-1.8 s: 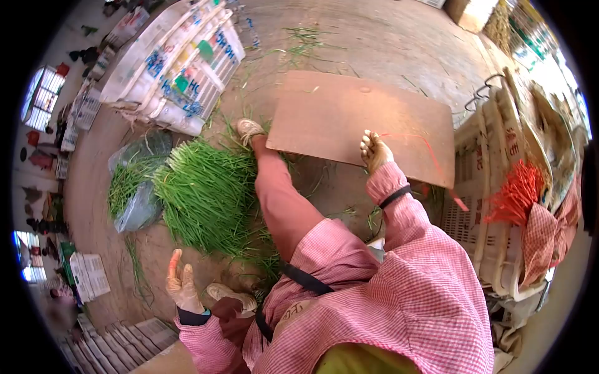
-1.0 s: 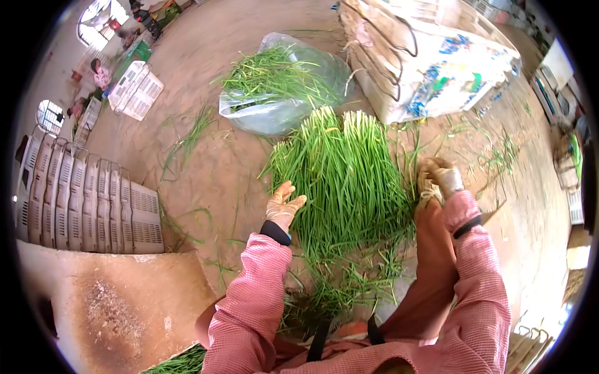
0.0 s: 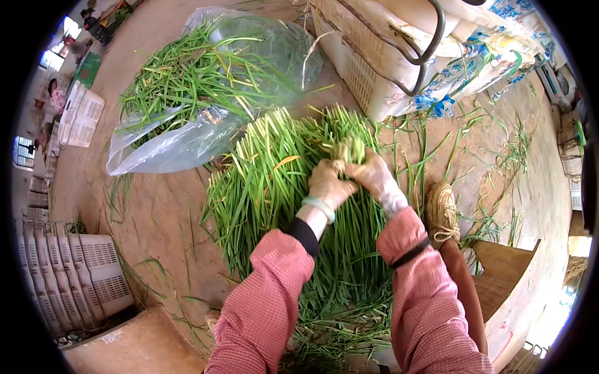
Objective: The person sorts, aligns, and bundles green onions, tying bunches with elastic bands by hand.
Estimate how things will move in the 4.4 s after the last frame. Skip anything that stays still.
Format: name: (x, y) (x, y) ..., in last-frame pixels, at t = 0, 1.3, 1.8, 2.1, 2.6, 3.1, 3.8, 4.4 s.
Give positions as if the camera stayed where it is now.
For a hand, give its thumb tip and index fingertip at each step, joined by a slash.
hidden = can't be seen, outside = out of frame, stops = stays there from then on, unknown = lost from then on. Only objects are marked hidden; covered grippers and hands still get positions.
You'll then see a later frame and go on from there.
bunch of green onions: (352, 201) (386, 221) (391, 221) (403, 227) (387, 195) (392, 216) hidden hidden
left hand: (359, 185)/(345, 167) (342, 179)/(340, 168) (365, 161)/(372, 171) (396, 192)/(399, 185) (369, 152)/(365, 143) (366, 172)/(371, 153) unknown
right hand: (335, 168)/(352, 146) (401, 183)/(402, 175) (390, 192)/(383, 172) (396, 199)/(399, 178) (394, 149)/(388, 149) (400, 180)/(408, 169) unknown

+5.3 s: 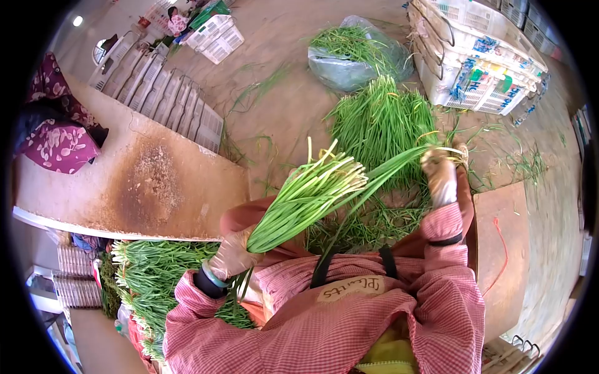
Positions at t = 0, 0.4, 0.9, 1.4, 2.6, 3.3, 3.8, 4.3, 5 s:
bunch of green onions: (295, 208) (301, 223) (298, 236) (299, 231) (292, 218) (311, 233) (308, 235) (311, 235) (313, 240)
left hand: (267, 254)/(274, 234) (270, 251)/(267, 222) (269, 283)/(283, 260) (279, 286)/(294, 270) (272, 274)/(250, 235) (313, 281)/(324, 260) (318, 278)/(321, 257) (321, 273)/(320, 256) (304, 260)/(317, 259)
right hand: (435, 148)/(430, 146) (388, 173)/(385, 138) (378, 151)/(369, 154) (347, 183)/(344, 185) (312, 168)/(281, 163) (373, 175)/(378, 158) (384, 161)/(379, 154) (386, 172)/(390, 162) (408, 144)/(406, 143)

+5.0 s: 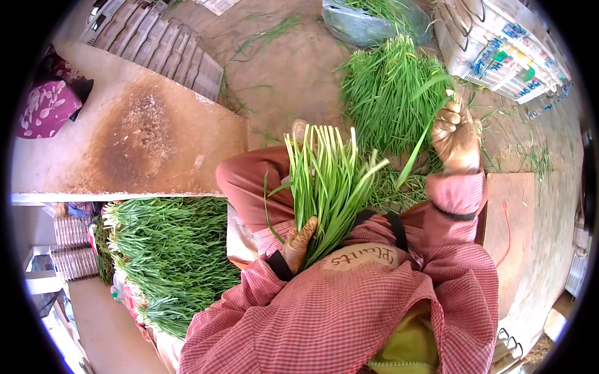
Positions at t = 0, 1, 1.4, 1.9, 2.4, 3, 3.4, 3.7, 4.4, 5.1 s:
bunch of green onions: (323, 198) (332, 205) (330, 200) (331, 201) (331, 197) (326, 203) (330, 200) (325, 198) (332, 198) (376, 114)
left hand: (312, 221)/(326, 221) (310, 244)/(326, 231) (308, 239)/(327, 220) (331, 256)/(334, 231) (334, 250)/(335, 231) (323, 257)/(328, 236) (328, 253)/(331, 231) (320, 247)/(325, 225) (331, 251)/(334, 226) (256, 228)/(260, 205)
right hand: (444, 103)/(441, 101) (461, 93)/(455, 83) (366, 191)/(370, 167) (451, 122)/(447, 115) (430, 137)/(428, 129) (449, 95)/(451, 94) (388, 182)/(392, 182) (426, 157)/(441, 128) (389, 198)/(367, 153) (490, 47)/(481, 29)

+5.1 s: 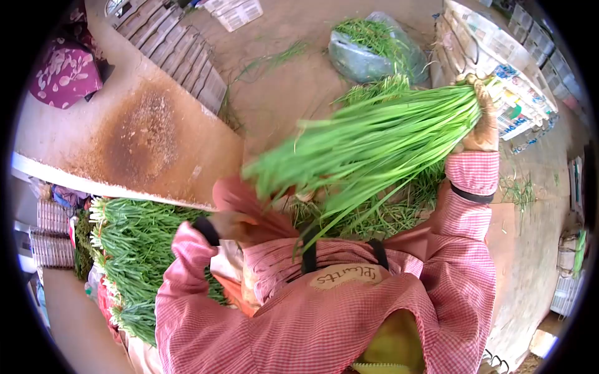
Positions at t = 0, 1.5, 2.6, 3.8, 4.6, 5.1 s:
bunch of green onions: (374, 145) (170, 136) (304, 211) (312, 213) (313, 223) (309, 222)
left hand: (252, 240)/(256, 219) (160, 148)/(175, 120) (304, 244)/(310, 216) (311, 250)/(312, 227) (312, 255)/(315, 235) (309, 253)/(310, 231)
right hand: (473, 93)/(469, 78) (215, 161)/(206, 121) (354, 190)/(354, 201) (397, 141)/(395, 142) (365, 150)/(369, 115) (407, 131)/(403, 127)

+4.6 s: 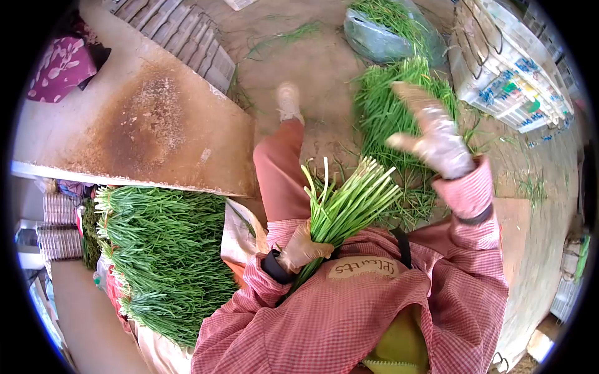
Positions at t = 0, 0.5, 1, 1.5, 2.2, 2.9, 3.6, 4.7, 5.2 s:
bunch of green onions: (337, 213) (332, 212) (321, 213) (348, 208) (336, 219) (420, 192) (376, 147) (314, 160) (287, 153)
left hand: (335, 249)/(338, 226) (331, 246)/(333, 222) (313, 251)/(325, 223) (344, 230)/(349, 198) (337, 176)/(345, 171) (392, 184)/(400, 72) (382, 197)/(388, 171) (296, 164)/(296, 114) (266, 159)/(263, 113)
right hand: (399, 138)/(403, 99) (441, 119)/(435, 114) (439, 129)/(442, 119) (367, 154)/(360, 143) (350, 161)/(343, 156) (445, 94)/(428, 95) (414, 138)/(415, 130) (373, 156)/(363, 138) (455, 148)/(456, 143)

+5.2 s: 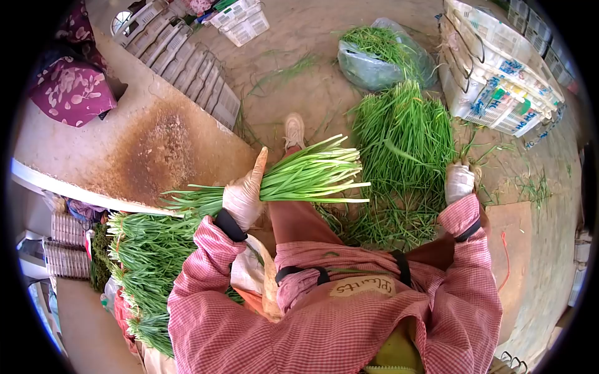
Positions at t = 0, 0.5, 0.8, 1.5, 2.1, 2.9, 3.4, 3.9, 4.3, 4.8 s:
bunch of green onions: (285, 182) (298, 198) (275, 191) (280, 188) (278, 182) (272, 193) (292, 207) (276, 201) (280, 203) (325, 217)
left hand: (268, 189)/(263, 149) (286, 206)/(279, 161) (262, 202)/(253, 164) (266, 201)/(256, 170) (263, 195)/(254, 165) (250, 197)/(251, 171) (274, 207)/(278, 177) (263, 215)/(269, 174) (265, 216)/(270, 176) (318, 257)/(331, 241)
right hand: (443, 164)/(443, 159) (342, 182)/(333, 160) (424, 160)/(425, 148) (378, 175)/(387, 165) (412, 186)/(405, 186) (436, 162)/(440, 149) (357, 179)/(354, 175) (401, 182)/(403, 169) (368, 189)/(372, 189) (378, 223)/(362, 178)

